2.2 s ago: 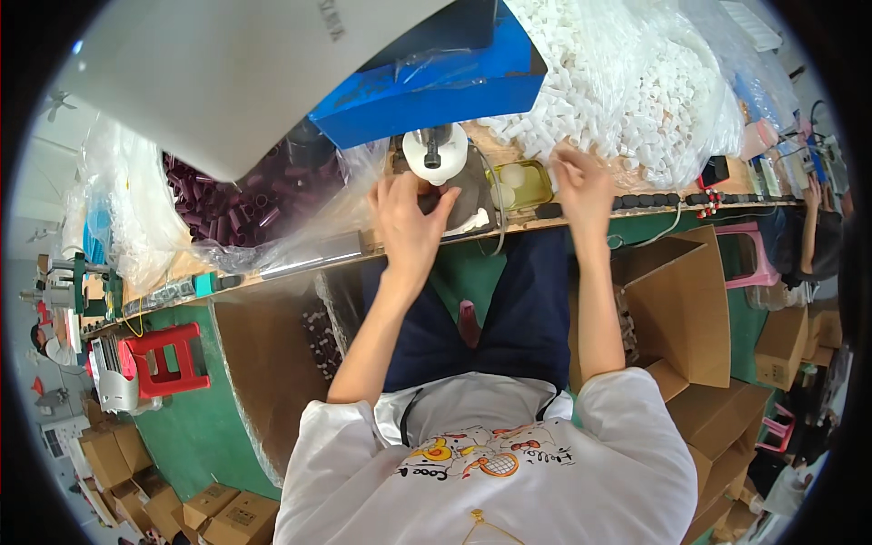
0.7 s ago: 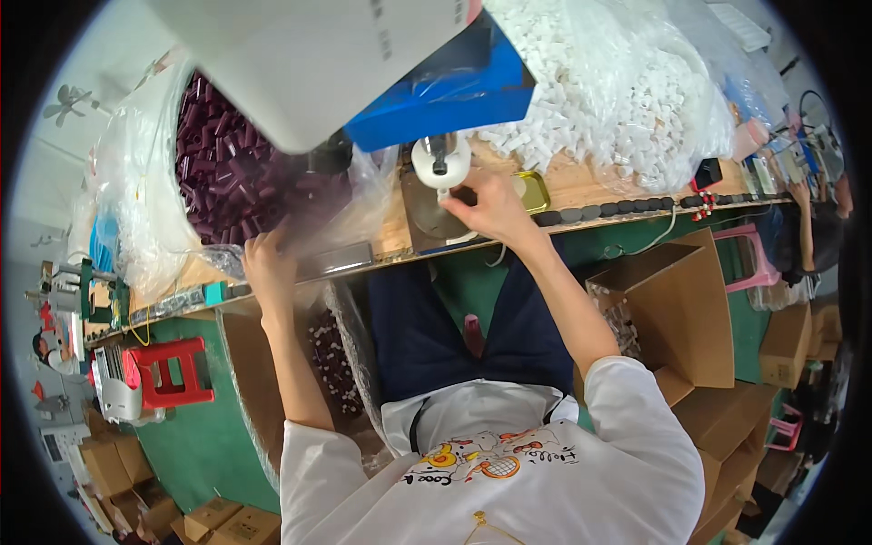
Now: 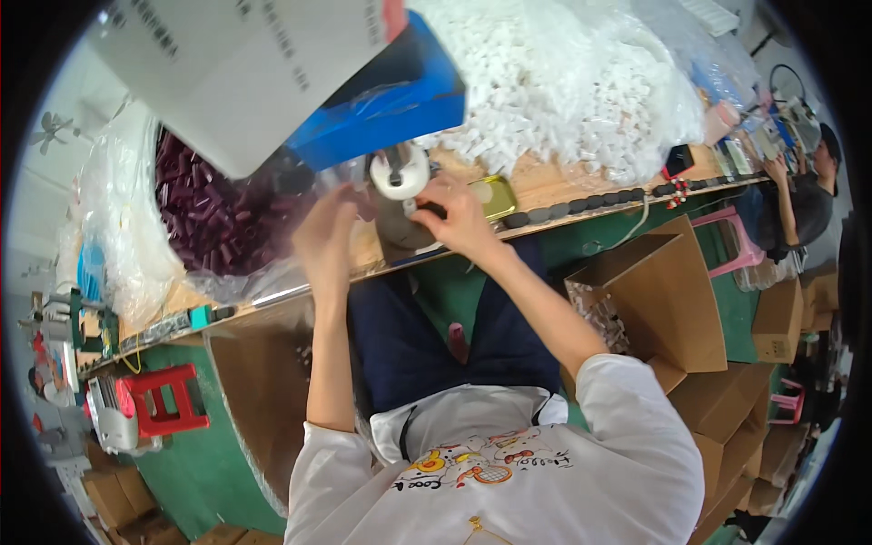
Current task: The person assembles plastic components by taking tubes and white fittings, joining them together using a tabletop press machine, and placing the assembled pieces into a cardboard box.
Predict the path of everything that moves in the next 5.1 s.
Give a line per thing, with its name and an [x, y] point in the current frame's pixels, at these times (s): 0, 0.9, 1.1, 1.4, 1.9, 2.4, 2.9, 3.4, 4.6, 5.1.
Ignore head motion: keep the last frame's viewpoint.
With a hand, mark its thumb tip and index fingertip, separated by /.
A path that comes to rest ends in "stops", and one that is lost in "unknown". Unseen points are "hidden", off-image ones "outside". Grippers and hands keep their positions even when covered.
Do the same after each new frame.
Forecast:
purple plastic tube: [362, 207] [402, 213] [400, 214] [396, 221] [399, 219] [395, 226] hidden hidden hidden hidden
white plastic fitting: hidden [473, 192] [432, 187] [404, 208] hidden hidden hidden hidden hidden hidden
left hand: [345, 206]/[341, 190] [422, 214]/[403, 204] [419, 216]/[401, 207] [413, 216]/[400, 205] [424, 223]/[398, 205] [418, 223]/[403, 206] [275, 319]/[257, 309] [256, 243]/[246, 232] [420, 217]/[405, 204] [414, 218]/[400, 206]
right hand: [417, 215]/[413, 197] [491, 192]/[482, 185] [444, 187]/[440, 178] [410, 211]/[406, 198] [466, 184]/[459, 162] [505, 150]/[491, 137] [489, 143]/[482, 134] [411, 211]/[410, 194] [457, 191]/[456, 182] [411, 212]/[405, 194]

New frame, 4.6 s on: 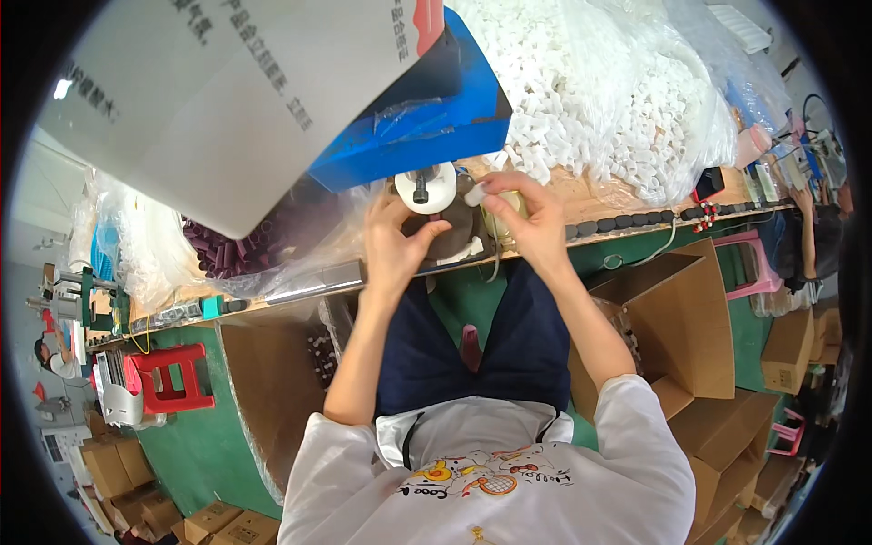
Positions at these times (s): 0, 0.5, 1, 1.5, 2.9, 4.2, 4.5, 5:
white plastic fitting: hidden hidden hidden hidden [543, 155] [431, 219] hidden hidden
left hand: [443, 224]/[428, 210] [437, 225]/[423, 212] [432, 228]/[425, 212] [441, 229]/[426, 212] [436, 225]/[423, 208] [382, 223]/[372, 202] [440, 224]/[426, 206] [434, 226]/[425, 211]
right hand: [485, 202]/[484, 192] [434, 221]/[430, 203] [645, 224]/[654, 207] [607, 173]/[606, 157] [541, 162]/[548, 156] [568, 170]/[573, 157] [614, 171]/[619, 164] [520, 191]/[517, 188]

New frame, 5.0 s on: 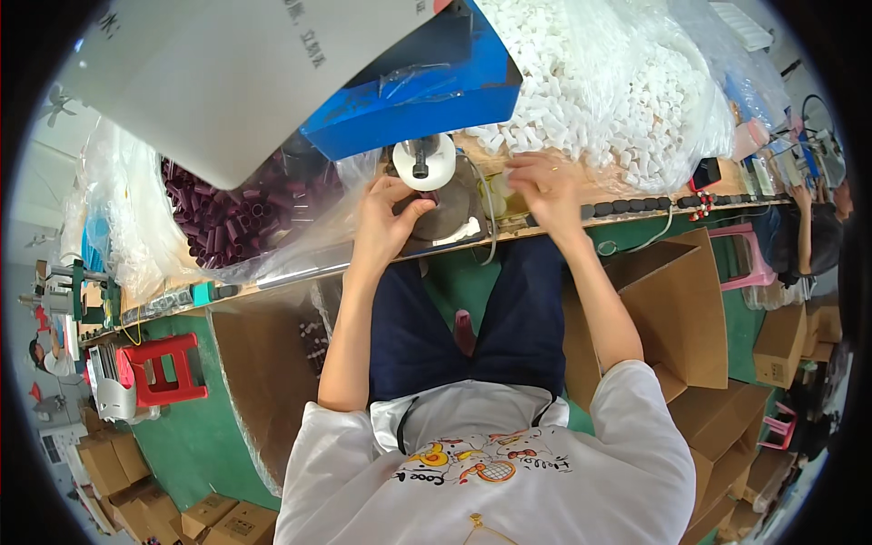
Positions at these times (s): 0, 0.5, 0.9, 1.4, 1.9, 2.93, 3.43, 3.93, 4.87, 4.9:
white plastic fitting: [501, 180] [432, 194] hidden hidden hidden hidden hidden hidden hidden hidden
white plastic fitting: hidden hidden hidden hidden [463, 175] [423, 204] hidden hidden hidden hidden
left hand: [433, 206]/[424, 192] [435, 204]/[428, 192] [433, 206]/[422, 193] [438, 225]/[413, 182] [438, 201]/[424, 183] [264, 241]/[257, 221] [433, 210]/[425, 190] [437, 204]/[422, 199] [438, 222]/[418, 198] [435, 220]/[412, 194]
right hand: [520, 174]/[517, 171] [443, 188]/[438, 176] [533, 148]/[536, 145] [560, 164]/[565, 160] [453, 187]/[453, 176] [551, 154]/[550, 149] [538, 181]/[539, 175] [443, 188]/[440, 173] [546, 168]/[540, 160] [547, 169]/[543, 159]

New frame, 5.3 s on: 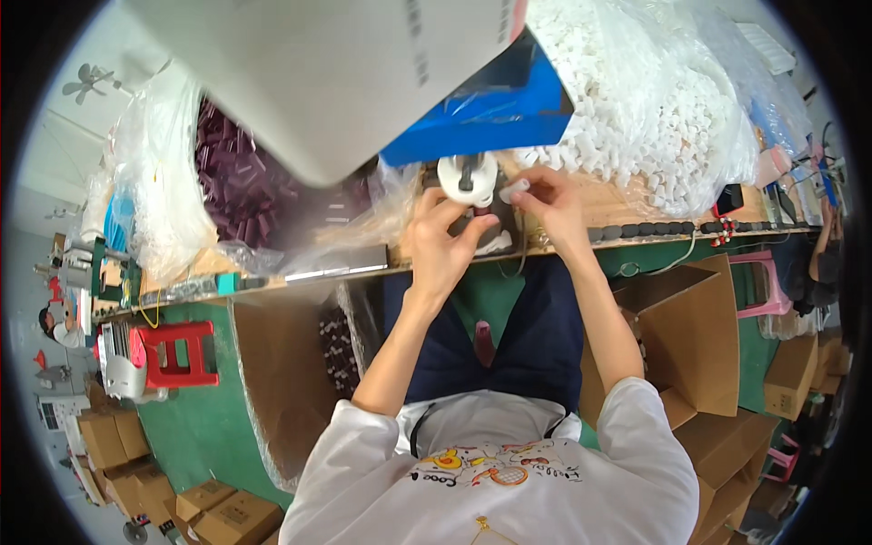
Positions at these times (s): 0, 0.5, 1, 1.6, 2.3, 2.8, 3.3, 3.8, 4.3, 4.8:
white plastic fitting: [514, 191] [466, 206] [470, 204] [465, 205] hidden hidden hidden hidden hidden hidden
white plastic fitting: hidden hidden hidden hidden [507, 188] [467, 205] hidden hidden hidden hidden
left hand: [485, 226]/[473, 209] [329, 207]/[323, 201] [359, 211]/[342, 185] [470, 219]/[460, 193] [477, 213]/[461, 196] [474, 216]/[463, 202] [475, 223]/[460, 198] [336, 243]/[322, 222] [360, 215]/[350, 200] [476, 216]/[467, 199]
right hand: [510, 195]/[510, 183] [472, 213]/[464, 197] [467, 213]/[465, 200] [644, 158]/[651, 165] [519, 193]/[518, 183] [485, 198]/[483, 184] [568, 164]/[571, 155] [469, 210]/[473, 194] [588, 176]/[590, 170] [626, 191]/[633, 183]

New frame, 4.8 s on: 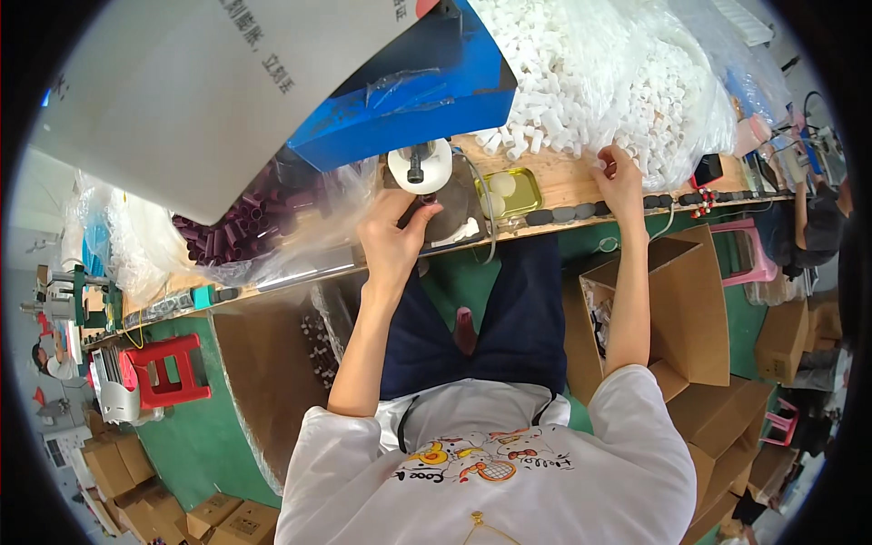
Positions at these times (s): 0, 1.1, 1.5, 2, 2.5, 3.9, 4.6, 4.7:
purple plastic tube: [422, 203] [425, 205] [418, 209] [407, 214] hidden hidden hidden hidden
purple plastic tube: hidden hidden hidden hidden hidden [393, 202] [422, 202] [420, 203]
white plastic fitting: [599, 165] [491, 174] hidden hidden hidden hidden hidden hidden
white plastic fitting: hidden hidden hidden hidden hidden hidden [495, 176] [472, 173]
left hand: [437, 206]/[426, 189] [441, 208]/[429, 193] [438, 214]/[418, 185] [432, 207]/[416, 188] [298, 235]/[290, 225] [417, 198]/[404, 174] [435, 206]/[421, 197] [437, 204]/[422, 195]
right hand: [596, 165]/[603, 156] [502, 179]/[500, 167] [447, 197]/[429, 180] [575, 150]/[571, 137] [534, 144]/[538, 134] [617, 172]/[610, 162] [499, 181]/[498, 173] [480, 180]/[479, 169]

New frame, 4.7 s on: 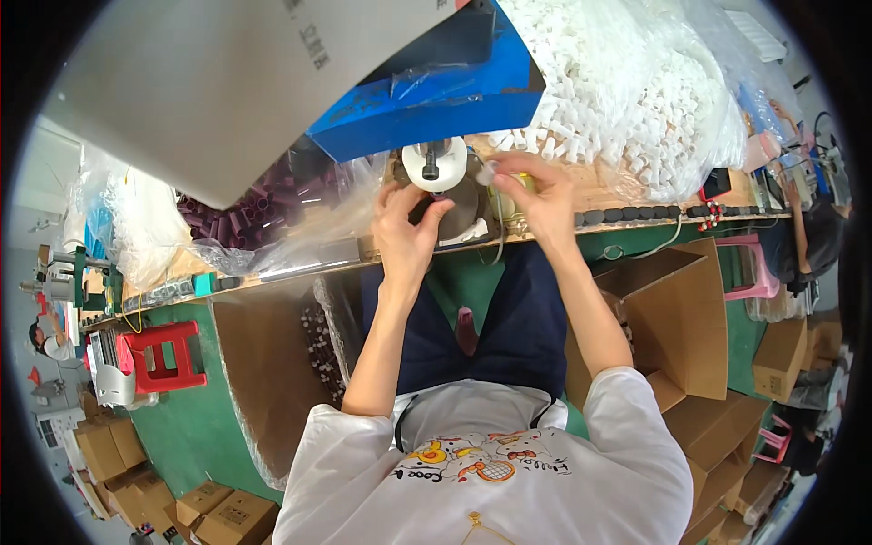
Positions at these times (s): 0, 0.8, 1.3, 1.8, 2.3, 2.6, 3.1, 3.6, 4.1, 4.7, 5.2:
purple plastic tube: [431, 200] [426, 213] [357, 267] hidden hidden hidden hidden hidden hidden hidden hidden
purple plastic tube: hidden hidden hidden hidden hidden hidden [375, 224] [360, 227] [427, 201] stops
white plastic fitting: [485, 173] [414, 222] [373, 252] hidden hidden hidden hidden hidden hidden hidden hidden
white plastic fitting: hidden hidden [532, 150] [440, 195] [439, 198] [439, 198] [439, 198] [439, 198] hidden hidden hidden
white plastic fitting: hidden hidden hidden hidden hidden hidden [495, 173] [497, 170] [489, 158] [505, 171] [443, 192]
left hand: [448, 202]/[434, 192] [448, 210]/[432, 182] [374, 267]/[357, 245] [299, 205]/[299, 191] [294, 210]/[292, 195] [317, 228]/[319, 206] [370, 229]/[368, 206] [358, 232]/[350, 212] [431, 207]/[414, 180] [451, 205]/[438, 188] [448, 202]/[438, 184]
right hand: [492, 180]/[492, 170] [545, 140]/[548, 133] [527, 156]/[524, 142] [440, 200]/[445, 188] [631, 159]/[631, 155] [560, 164]/[562, 158] [535, 182]/[529, 178] [512, 175]/[498, 161] [504, 156]/[501, 154] [516, 173]/[515, 168] [454, 192]/[450, 176]

